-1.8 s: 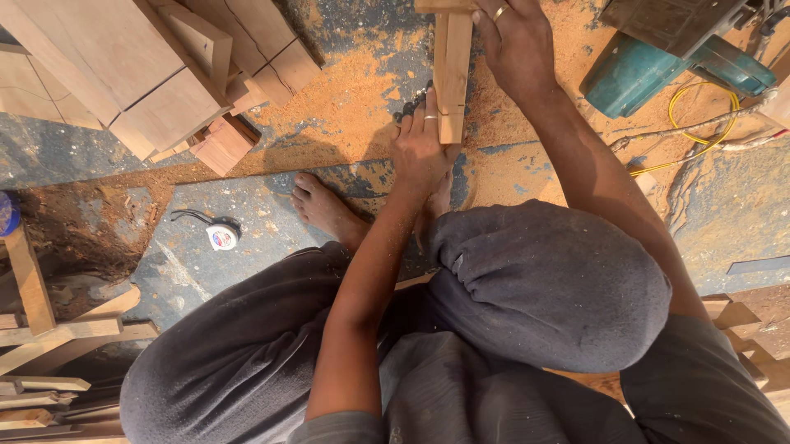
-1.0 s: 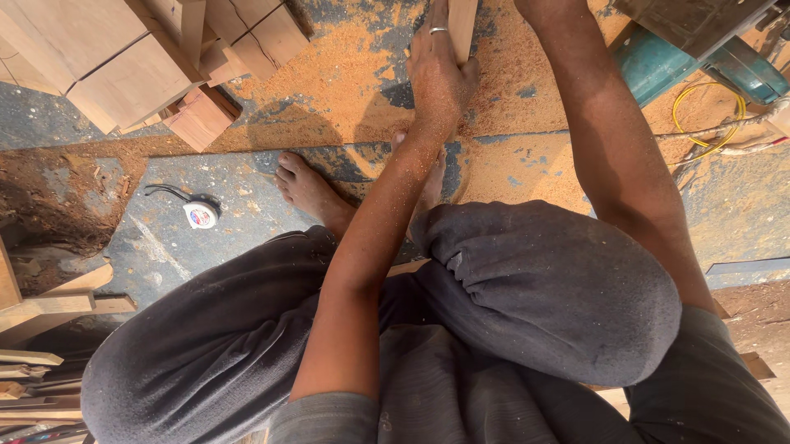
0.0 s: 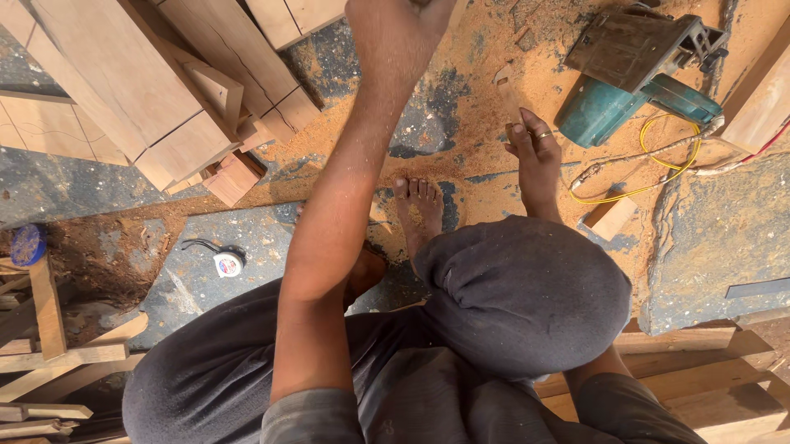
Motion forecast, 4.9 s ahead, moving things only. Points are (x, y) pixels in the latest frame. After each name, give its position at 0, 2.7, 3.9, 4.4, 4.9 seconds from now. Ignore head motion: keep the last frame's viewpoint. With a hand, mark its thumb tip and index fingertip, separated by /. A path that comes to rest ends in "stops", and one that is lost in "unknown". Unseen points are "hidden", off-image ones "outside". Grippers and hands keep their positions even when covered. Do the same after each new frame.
small flat wooden sanding stick: hidden (432, 55) (464, 48) (452, 83) (471, 76)
pale wooden board with marked lines: (300, 15) (300, 15) (300, 15) outside (371, 12)
left hand: outside (447, 125)/(421, 74) (208, 53)/(133, 41) (324, 34)/outside (380, 53)/(352, 35)
right hand: (521, 126)/(521, 112) (460, 61)/(463, 48) (474, 70)/(472, 57) (465, 101)/(462, 92) (479, 96)/(477, 85)

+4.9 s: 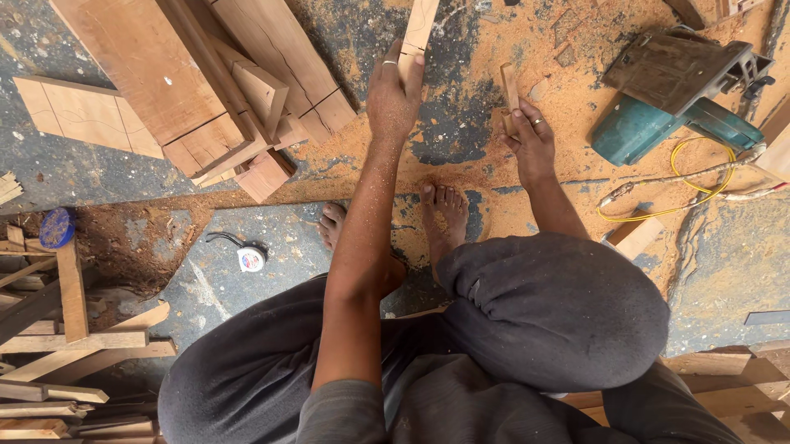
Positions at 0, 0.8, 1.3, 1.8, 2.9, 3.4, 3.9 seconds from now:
small flat wooden sanding stick: (511, 92) (445, 130) (442, 88) hidden hidden hidden (527, 105)
pale wooden board with marked lines: (420, 27) (459, 80) (455, 109) (457, 100) (460, 111) (459, 98) (450, 40)
left hand: (425, 67)/(398, 48) (466, 134)/(437, 93) (463, 126)/(435, 90) (464, 145)/(435, 106) (469, 132)/(447, 90) (469, 107)/(443, 78) (431, 30)/(404, 14)
right hand: (518, 113)/(515, 102) (468, 138)/(464, 121) (474, 112)/(471, 99) (478, 78)/(475, 66) unknown

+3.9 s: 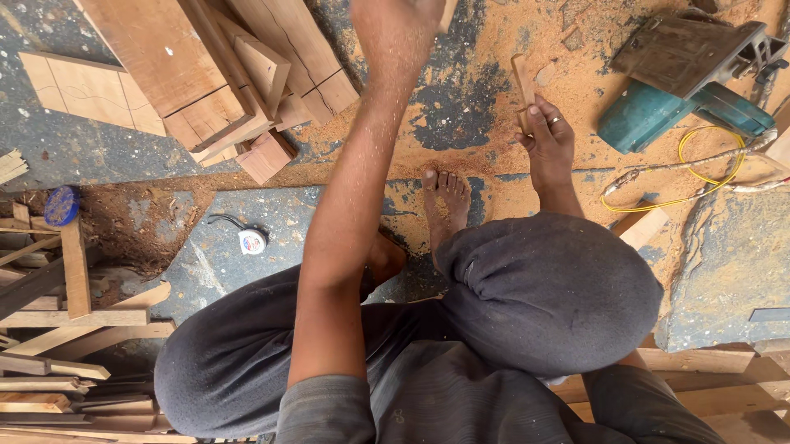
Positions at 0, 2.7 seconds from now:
pale wooden board with marked lines: (447, 12) (449, 90)
left hand: (427, 4)/outside (456, 128)/(424, 93)
right hand: (533, 109)/(528, 98) (473, 48)/(482, 48)

